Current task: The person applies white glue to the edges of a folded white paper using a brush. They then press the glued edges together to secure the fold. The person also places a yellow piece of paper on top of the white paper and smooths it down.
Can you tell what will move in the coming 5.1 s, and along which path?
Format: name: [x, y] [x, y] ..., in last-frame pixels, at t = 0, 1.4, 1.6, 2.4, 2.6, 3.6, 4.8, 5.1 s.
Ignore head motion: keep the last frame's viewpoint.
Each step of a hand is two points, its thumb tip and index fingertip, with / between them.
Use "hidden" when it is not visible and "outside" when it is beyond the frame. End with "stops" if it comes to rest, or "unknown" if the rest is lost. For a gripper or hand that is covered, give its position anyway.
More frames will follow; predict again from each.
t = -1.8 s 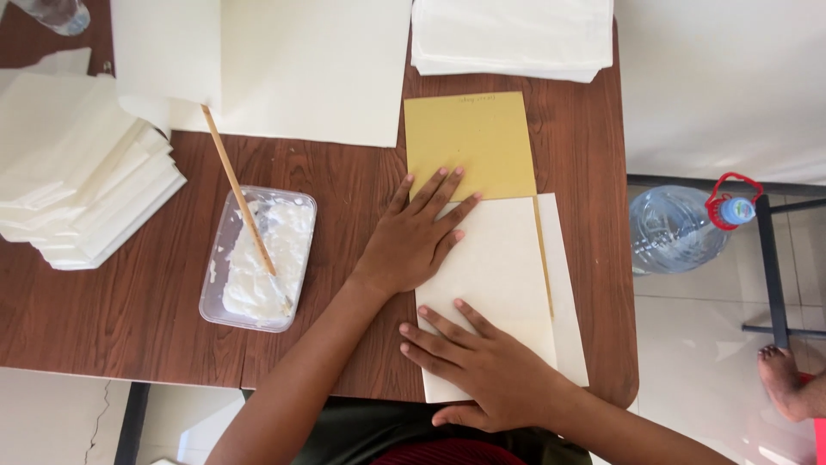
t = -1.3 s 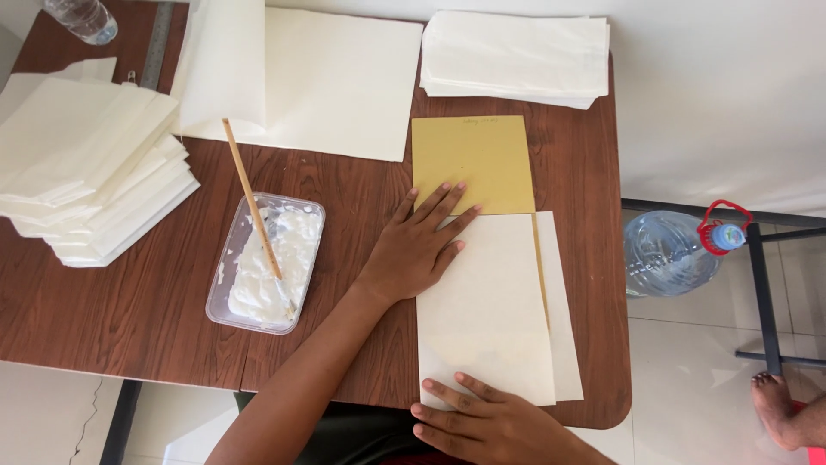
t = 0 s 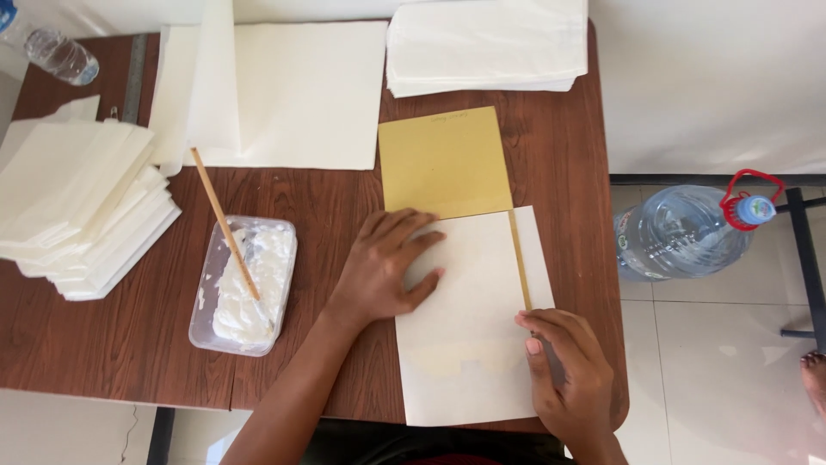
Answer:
folded white paper sheet: [474, 316] [476, 317] [475, 315] [474, 312] [473, 312] [474, 314] [453, 326] [456, 318]
left hand: [440, 267]/[439, 238] [468, 337]/[501, 318] [480, 338]/[490, 269] [492, 337]/[498, 254] [491, 337]/[497, 254] [489, 341]/[497, 251] [457, 315]/[476, 257] [457, 308]/[478, 251]
right hand: [533, 340]/[520, 321] [544, 327]/[531, 306] [544, 325]/[532, 304] [556, 320]/[539, 301] [552, 320]/[537, 301] [542, 331]/[527, 328] [548, 392]/[532, 364] outside/[396, 397]

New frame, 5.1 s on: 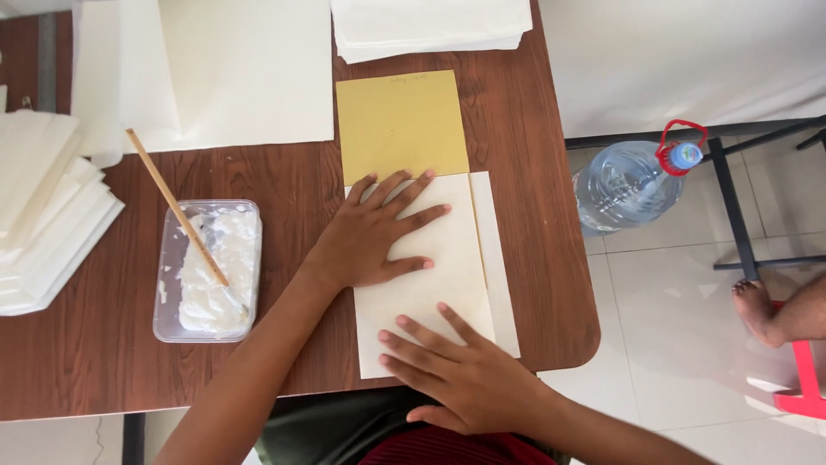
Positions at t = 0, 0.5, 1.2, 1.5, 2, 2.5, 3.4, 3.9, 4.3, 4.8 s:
wooden-handled glue brush: [185, 217] [185, 217] [185, 217] [185, 217] [104, 189] [57, 203] [628, 177] [613, 234] [570, 238] [612, 231]
folded white paper sheet: [432, 273] [433, 276] [441, 274] [432, 285] [422, 292] [421, 295] [427, 271] stops
left hand: [432, 264]/[447, 208] [433, 264]/[449, 209] [433, 251]/[452, 204] [434, 258]/[416, 247] [431, 265]/[419, 245] [432, 269]/[418, 237] [444, 255]/[430, 182] [456, 247]/[444, 176] [461, 258]/[444, 172] [461, 279]/[442, 173]
right hand: [402, 420]/[383, 356] [383, 463]/[365, 424] [293, 327]/[248, 289] [165, 177]/[205, 180] [66, 175]/[109, 178] [31, 212]/[74, 215] [705, 197]/[701, 173] [604, 229]/[598, 214] [563, 230]/[552, 226] [599, 227]/[588, 223]

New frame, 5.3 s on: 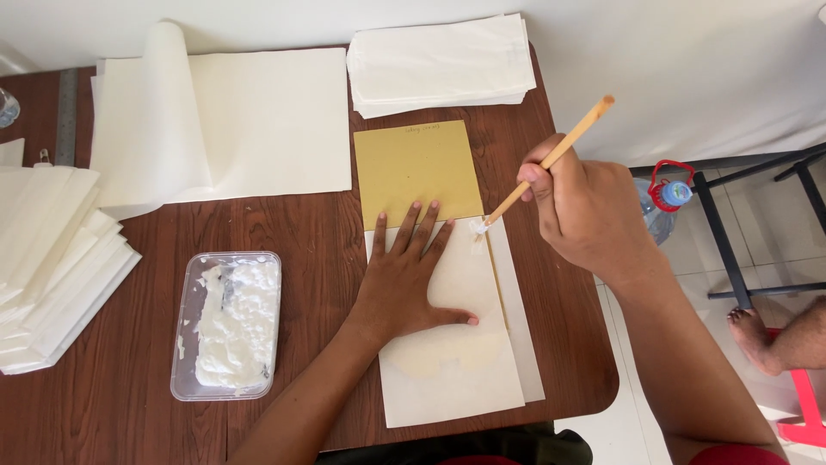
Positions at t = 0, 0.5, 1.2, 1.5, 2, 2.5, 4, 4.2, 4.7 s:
wooden-handled glue brush: [542, 165] [560, 227] [580, 244] [570, 230] [573, 235] [571, 239] [561, 259] [377, 295] [191, 339]
folded white paper sheet: [452, 320] [451, 319] [452, 319] [453, 319] [453, 318] [451, 319] [451, 319] [450, 328] [432, 350]
left hand: [479, 324]/[450, 220] [478, 321]/[455, 223] [479, 319]/[456, 222] [479, 321]/[456, 224] [479, 328]/[456, 223] [477, 328]/[456, 223] [475, 332]/[451, 222] [472, 332]/[451, 230] [341, 289]/[324, 263]
right hand: [533, 169]/[536, 170] [537, 216]/[536, 230] [559, 241]/[556, 248] [555, 223]/[546, 235] [550, 235]/[554, 249] [556, 236]/[552, 254] [600, 265]/[579, 242] [358, 320]/[362, 287] [168, 355]/[187, 349]

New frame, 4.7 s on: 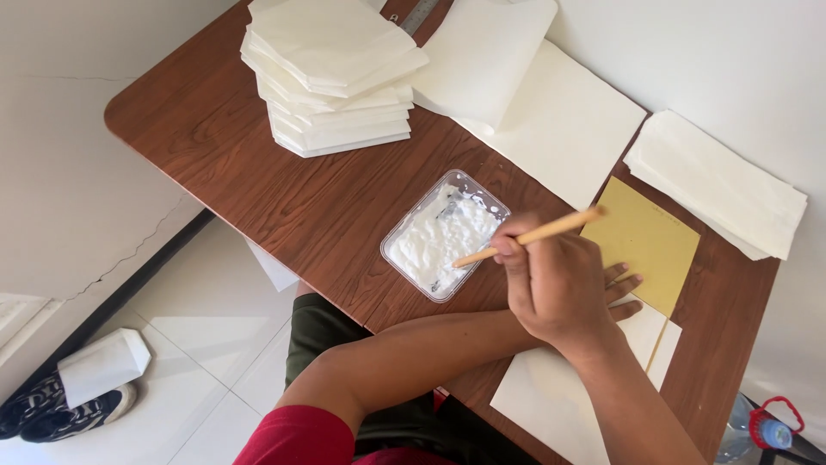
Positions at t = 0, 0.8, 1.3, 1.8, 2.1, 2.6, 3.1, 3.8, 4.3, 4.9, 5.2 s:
wooden-handled glue brush: [523, 240] [725, 319] outside outside outside outside outside outside outside outside outside
left hand: [544, 282]/[539, 253] [598, 400]/[634, 302] [600, 400]/[639, 304] [602, 400]/[641, 305] [601, 399]/[640, 304] [600, 400]/[641, 303] stops
right hand: [503, 238]/[498, 242] outside/[790, 336] outside outside outside outside outside outside outside outside outside

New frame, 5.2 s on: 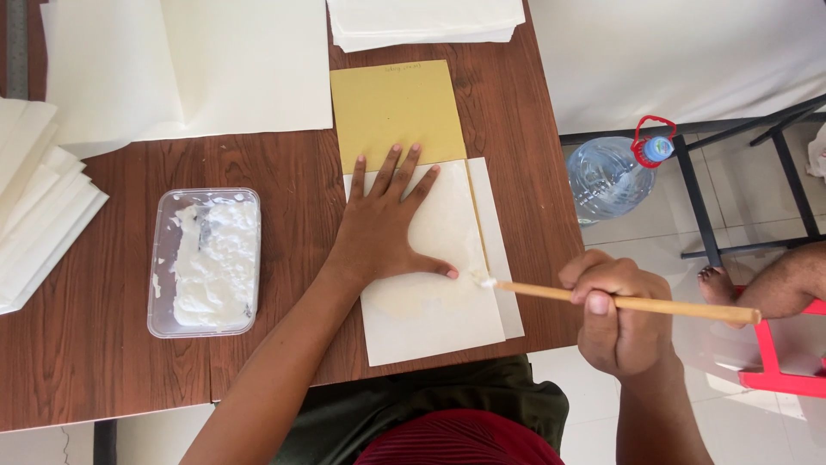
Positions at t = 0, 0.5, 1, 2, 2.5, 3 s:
wooden-handled glue brush: [617, 301] [636, 315] [630, 337] [606, 360] [595, 365] [629, 400]
left hand: [458, 281]/[435, 165] [462, 282]/[438, 191] [467, 314]/[439, 199] stops
right hand: [594, 296]/[588, 292] [612, 299]/[596, 300] [607, 322]/[590, 326] [567, 329]/[585, 351] [583, 350]/[581, 361] [614, 388]/[600, 383]

